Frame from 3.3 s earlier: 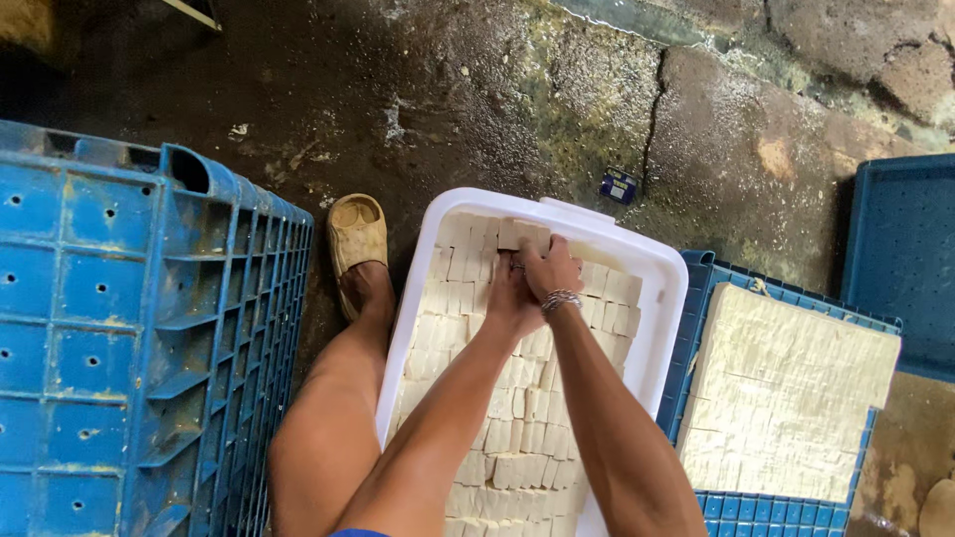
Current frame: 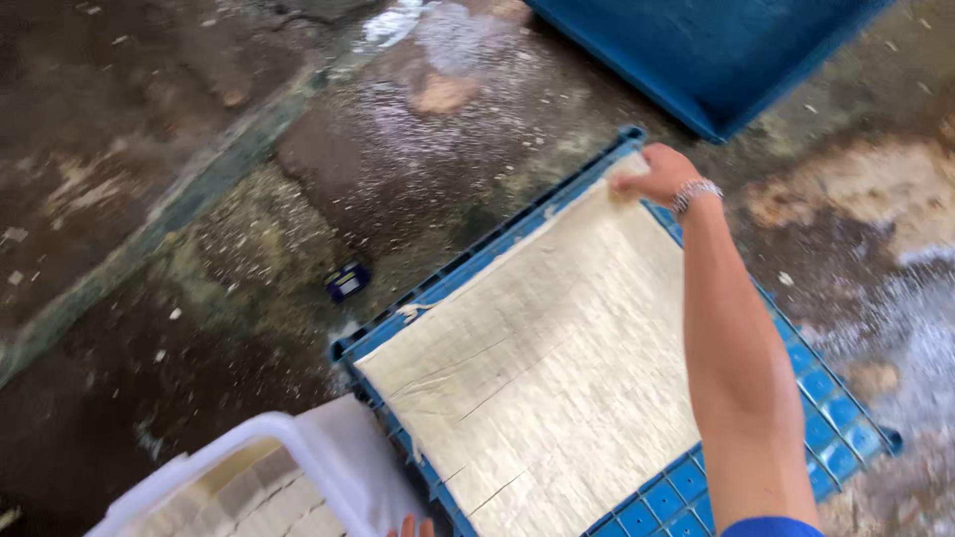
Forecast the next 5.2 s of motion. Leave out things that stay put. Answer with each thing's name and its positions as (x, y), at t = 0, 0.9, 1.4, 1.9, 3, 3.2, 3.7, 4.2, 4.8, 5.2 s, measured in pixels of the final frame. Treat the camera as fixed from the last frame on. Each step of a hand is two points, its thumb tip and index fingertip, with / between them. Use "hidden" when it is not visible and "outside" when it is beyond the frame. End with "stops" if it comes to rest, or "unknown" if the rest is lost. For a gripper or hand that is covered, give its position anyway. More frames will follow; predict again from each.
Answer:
small stack of white tofu slices: (628, 173) outside outside outside outside hidden hidden hidden hidden hidden
left hand: (452, 519)/(418, 493) outside (275, 517)/(270, 491) (276, 504)/(291, 481) (291, 517)/(288, 490) (277, 510)/(226, 485) (259, 477)/(247, 437) (353, 425)/(318, 404) (364, 453)/(358, 451) (360, 447)/(356, 446)
right hand: (612, 185)/(641, 155) outside outside (240, 510)/(271, 471) (231, 513)/(261, 481) outside/(345, 514) outside (608, 316)/(610, 307) (597, 192)/(617, 186) (592, 216)/(603, 195)

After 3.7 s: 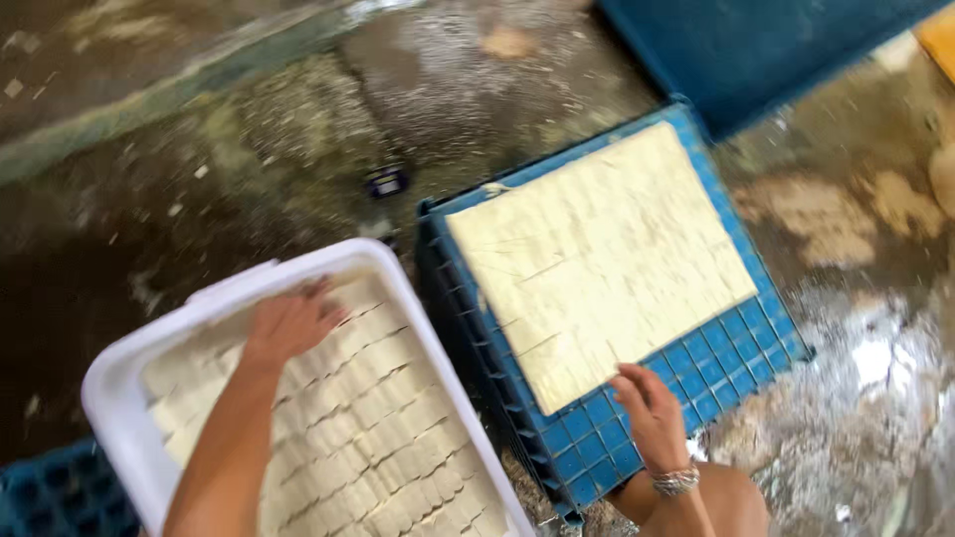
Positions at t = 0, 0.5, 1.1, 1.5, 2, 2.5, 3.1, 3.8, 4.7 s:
thick stack of white tofu slices: (652, 146) (652, 146) (651, 156) (651, 155) (628, 171) (609, 175) (599, 178) (599, 178) (449, 272)
left hand: (337, 312)/(324, 280) (452, 270)/(424, 247) (449, 300)/(444, 297) (449, 292)/(444, 292) (454, 286)/(446, 288) (456, 283)/(448, 289) (457, 281)/(450, 290) (464, 276)/(455, 283) (410, 306)/(397, 297)
right hand: (622, 389)/(621, 376) (666, 221)/(664, 218) (647, 151)/(658, 152) (644, 165)/(652, 153) (622, 173)/(640, 159) (608, 179)/(616, 162) (596, 188)/(613, 162) (594, 190)/(594, 183) (476, 255)/(447, 246)

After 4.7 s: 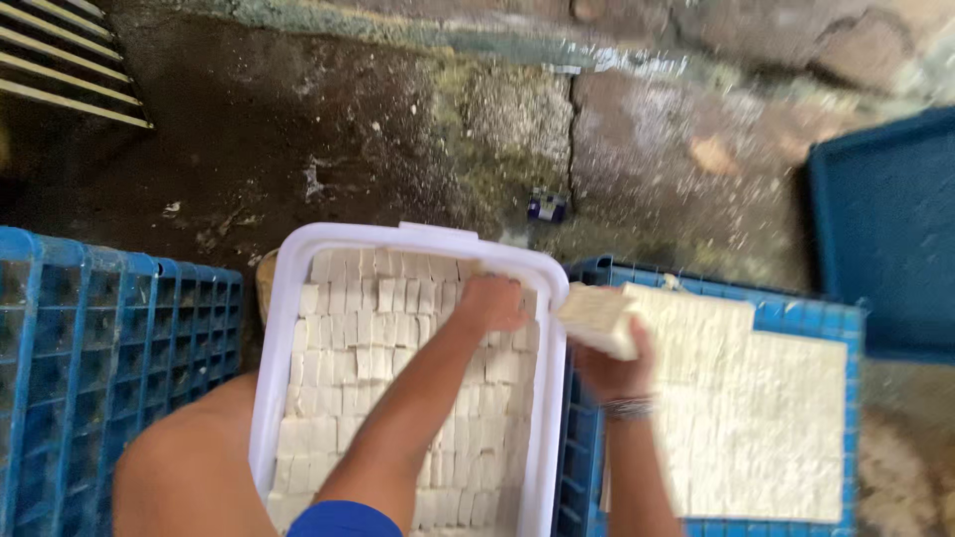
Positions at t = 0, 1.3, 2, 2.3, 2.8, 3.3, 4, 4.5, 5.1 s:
thick stack of white tofu slices: (600, 319) (503, 307) (500, 302) (491, 297) (500, 295) hidden hidden hidden hidden
left hand: (519, 316)/(510, 299) (498, 312)/(524, 309) (509, 361)/(506, 334) (496, 355)/(494, 305) (505, 340)/(491, 295) (512, 305)/(519, 292) (530, 313)/(520, 299) (521, 325)/(510, 301) (514, 324)/(519, 284)
right hand: (643, 323)/(609, 295) (475, 308)/(550, 304) (509, 311)/(531, 320) (499, 314)/(515, 299) (548, 356)/(553, 341) (539, 401)/(556, 390) (523, 387)/(555, 382) stops

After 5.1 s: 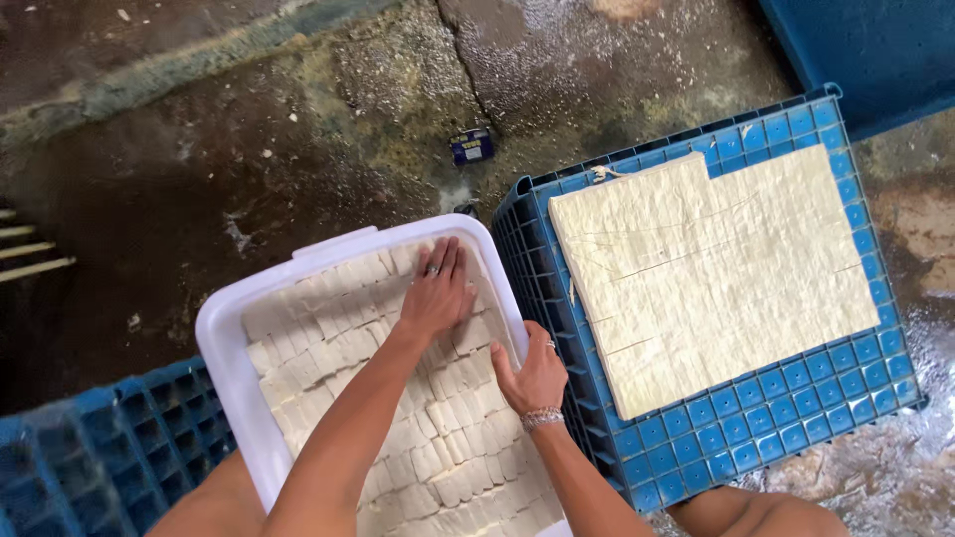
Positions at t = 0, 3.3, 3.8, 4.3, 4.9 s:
block of white tofu slices: (855, 310) (868, 357) (907, 334) (864, 321) (902, 373)
left hand: (471, 286)/(457, 247) (522, 442)/(482, 428) (528, 448)/(487, 429) (548, 448)/(493, 431) (554, 452)/(494, 436)
right hand: (495, 343)/(528, 322) (781, 351)/(802, 332) (810, 327)/(810, 304) (772, 316)/(800, 295) (803, 367)/(786, 337)

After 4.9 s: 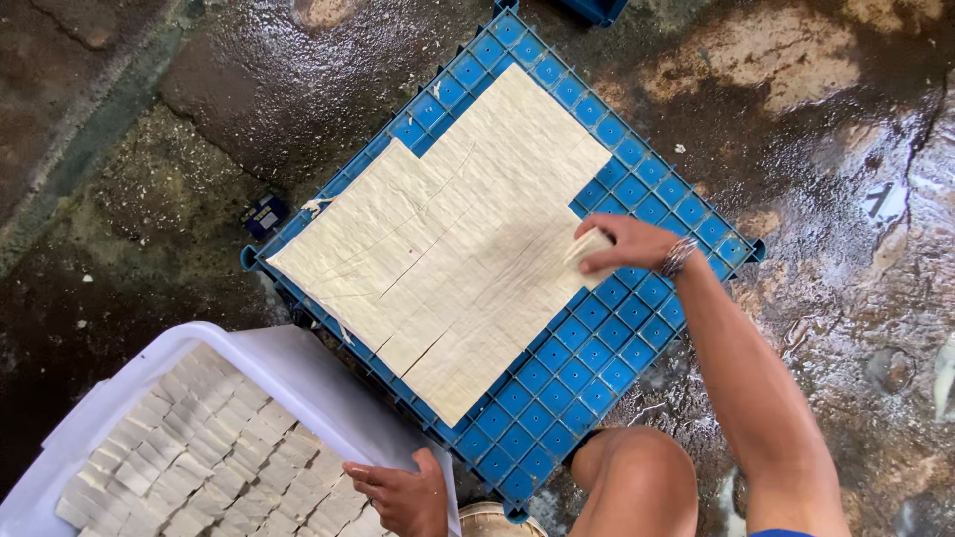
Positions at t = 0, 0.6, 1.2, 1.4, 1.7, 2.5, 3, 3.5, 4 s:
block of white tofu slices: (589, 257) (587, 256) (578, 263) (597, 240) (555, 293) outside outside outside outside
left hand: (416, 453)/(342, 469) (414, 451)/(342, 466) (412, 447)/(340, 460) (409, 445)/(334, 458) (419, 439)/(348, 453) outside outside outside outside
right hand: (584, 271)/(581, 243) (578, 274)/(587, 245) (573, 272)/(574, 248) (595, 239)/(586, 231) (564, 294)/(534, 270) outside outside outside outside

